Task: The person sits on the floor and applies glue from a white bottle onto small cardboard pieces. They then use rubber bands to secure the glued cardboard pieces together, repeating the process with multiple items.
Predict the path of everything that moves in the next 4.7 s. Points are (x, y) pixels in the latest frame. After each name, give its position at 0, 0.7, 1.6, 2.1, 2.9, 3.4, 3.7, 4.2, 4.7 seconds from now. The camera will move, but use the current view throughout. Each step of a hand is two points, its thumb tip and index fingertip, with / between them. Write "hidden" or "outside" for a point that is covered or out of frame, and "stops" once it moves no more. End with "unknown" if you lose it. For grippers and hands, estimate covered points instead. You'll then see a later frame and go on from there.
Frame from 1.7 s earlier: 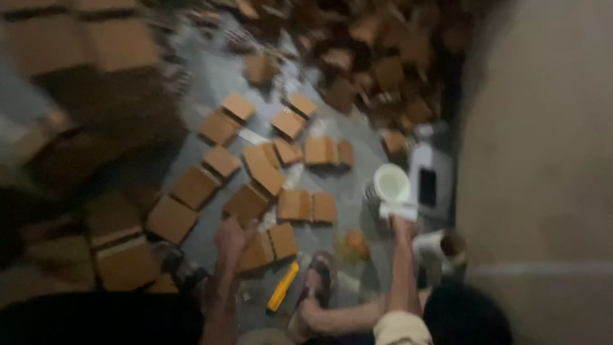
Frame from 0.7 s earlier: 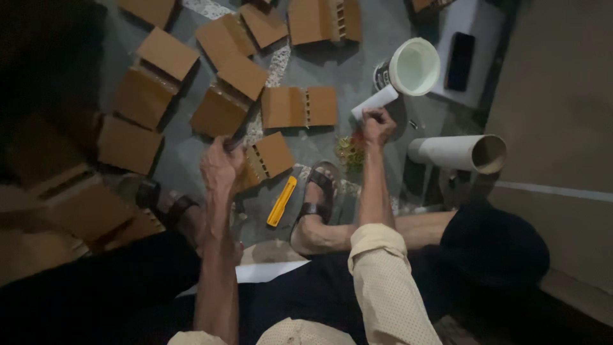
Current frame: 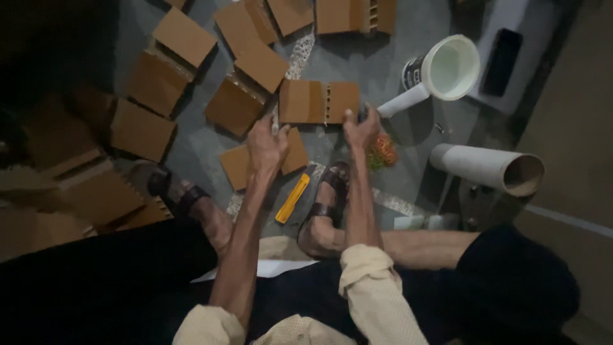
folding honeycomb cardboard piece: (319, 102) (314, 100) (306, 118) (341, 113) (346, 116) (345, 118) (345, 119) (342, 117) (339, 115)
left hand: (284, 129)/(277, 120) (298, 130)/(302, 101) (308, 126)/(299, 97) (330, 109)/(301, 89) (353, 138)/(318, 95) stops
right hand: (351, 113)/(365, 108) (340, 107)/(350, 98) (333, 114)/(340, 109) (330, 130)/(345, 130) (382, 136)/(384, 133) (394, 144)/(402, 141) (387, 146)/(397, 142) stops

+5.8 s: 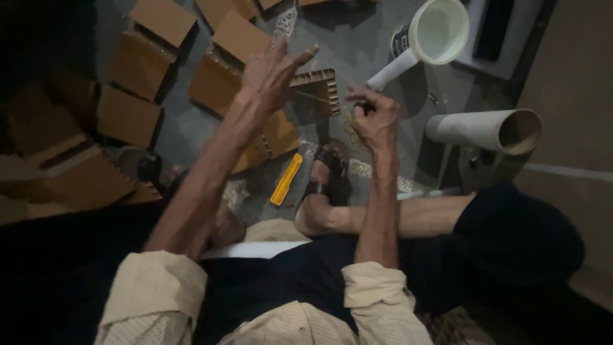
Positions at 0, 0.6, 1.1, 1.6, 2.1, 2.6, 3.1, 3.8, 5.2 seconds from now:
folding honeycomb cardboard piece: (315, 90) (314, 95) (322, 98) (322, 101) (351, 96) (340, 87) (296, 95) (304, 140) hidden
folding honeycomb cardboard piece: (228, 63) (228, 63) (228, 63) (228, 63) (228, 63) (228, 63) (228, 63) (228, 63) (305, 84)
rubber band: (316, 98) (310, 112) (318, 113) (312, 122) (343, 112) (328, 96) (294, 102) hidden hidden
left hand: (286, 77)/(312, 51) (286, 86)/(306, 67) (291, 100)/(288, 88) (293, 98)/(287, 90) (324, 104)/(306, 80) (305, 95)/(296, 73) (261, 104)/(247, 87) (232, 112)/(212, 107) (278, 85)/(278, 69)
right hand: (358, 108)/(350, 94) (347, 118)/(367, 68) (332, 136)/(360, 93) (330, 139)/(344, 116) (350, 114)/(362, 107) (347, 92)/(361, 90) (295, 120)/(300, 111) (324, 128)/(326, 129) (311, 107)/(316, 103)

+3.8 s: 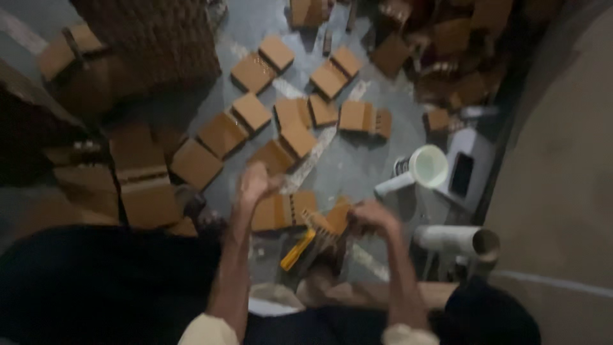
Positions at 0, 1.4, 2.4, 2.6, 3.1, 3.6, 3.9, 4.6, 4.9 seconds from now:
folding honeycomb cardboard piece: (283, 151) (341, 178) (336, 186) (337, 185) (338, 185) (339, 184) (352, 185) (334, 185) (338, 182)
rubber band: hidden hidden hidden hidden (344, 210) (366, 201) (363, 192) (325, 198) (324, 199)
left hand: (287, 183)/(268, 177) (322, 174)/(327, 163) (343, 194)/(323, 169) (344, 195)/(324, 169) (345, 195)/(324, 165) (344, 193)/(319, 155) (361, 187)/(354, 171) (308, 183)/(323, 161) (311, 176)/(324, 170)
right hand: (350, 212)/(349, 214) (345, 194)/(348, 193) (361, 223)/(365, 220) (364, 219)/(366, 217) (347, 209)/(351, 210) (369, 198)/(368, 199) (368, 194)/(368, 194) (345, 215)/(364, 180) (335, 212)/(351, 184)

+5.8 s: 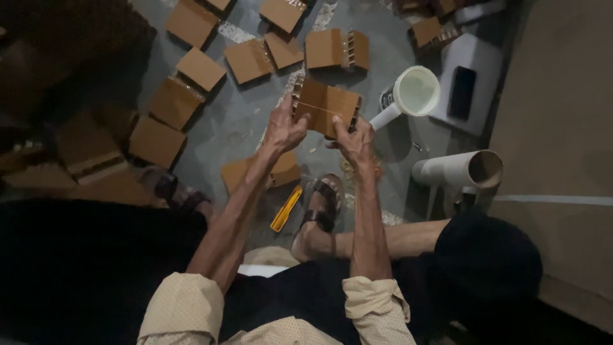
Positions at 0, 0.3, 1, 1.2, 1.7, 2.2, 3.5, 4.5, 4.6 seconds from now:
folding honeycomb cardboard piece: (262, 172) (262, 172) (262, 172) (258, 170) (261, 162) (285, 139) (279, 138) (285, 138) (285, 138)
left hand: (306, 115)/(299, 94) (301, 125)/(292, 99) (240, 171)/(236, 148) (243, 171)/(236, 147) (249, 160)/(241, 140) (270, 140)/(267, 130) (291, 144)/(264, 128) (293, 137)/(294, 129) (278, 135)/(287, 127)
right hand: (336, 117)/(337, 114) (325, 127)/(327, 125) (368, 69)/(372, 57) (303, 154)/(295, 123) (296, 158)/(294, 145) (288, 155)/(298, 151) (348, 161)/(357, 158) (313, 132)/(307, 133) (323, 125)/(320, 127)

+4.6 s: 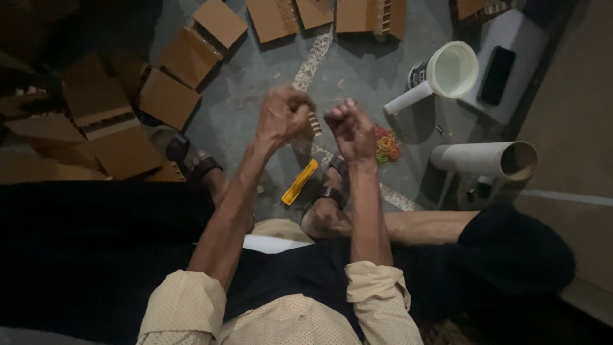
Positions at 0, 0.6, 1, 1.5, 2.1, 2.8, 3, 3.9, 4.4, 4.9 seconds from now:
folding honeycomb cardboard piece: (308, 116) (301, 120) (306, 112) (322, 103) (314, 119) outside hidden hidden hidden hidden
folding honeycomb cardboard piece: (203, 42) (203, 42) (203, 42) (203, 42) (203, 42) (234, 31) (285, 48) (298, 108) stops
rubber band: (320, 113) (295, 136) (303, 123) (313, 106) hidden hidden hidden hidden hidden hidden
left hand: (300, 108)/(310, 99) (273, 121)/(275, 104) (289, 107)/(283, 103) (302, 112)/(296, 90) (200, 57)/(168, 33) (215, 61)/(216, 44) (243, 73)/(255, 57) (303, 115)/(283, 88) (306, 114)/(282, 88) (311, 114)/(285, 82)
right hand: (350, 101)/(347, 104) (319, 144)/(323, 106) (315, 136)/(319, 121) (324, 111)/(325, 117) (321, 122)/(328, 125) (428, 13)/outside (357, 49)/outside (306, 132)/(311, 123) (371, 127)/(375, 122) (368, 105)/(369, 106)

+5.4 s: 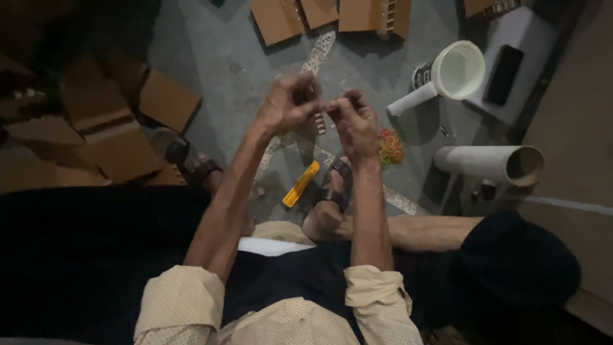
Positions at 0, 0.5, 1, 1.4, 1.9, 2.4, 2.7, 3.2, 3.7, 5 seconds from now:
folding honeycomb cardboard piece: (312, 107) (309, 114) (313, 102) (321, 100) (322, 91) (321, 89) (323, 93) (318, 94) (312, 114) (304, 114)
rubber band: (325, 107) (305, 134) (304, 123) (321, 111) (321, 109) (318, 100) (318, 104) hidden hidden hidden
left hand: (316, 103)/(322, 93) (272, 118)/(284, 86) (280, 119)/(286, 102) (298, 111)/(298, 95) (308, 112)/(296, 81) (295, 101)/(285, 63) (292, 98)/(286, 72) (293, 110)/(288, 86) (293, 128)/(294, 106) (257, 55)/(252, 28)
right hand: (342, 102)/(340, 97) (329, 145)/(343, 94) (318, 122)/(331, 107) (329, 111)/(334, 104) (337, 104)/(344, 102) (334, 102)/(341, 103) (336, 108)/(343, 109) (324, 125)/(336, 110) (322, 127)/(329, 120) (323, 134)/(330, 126)

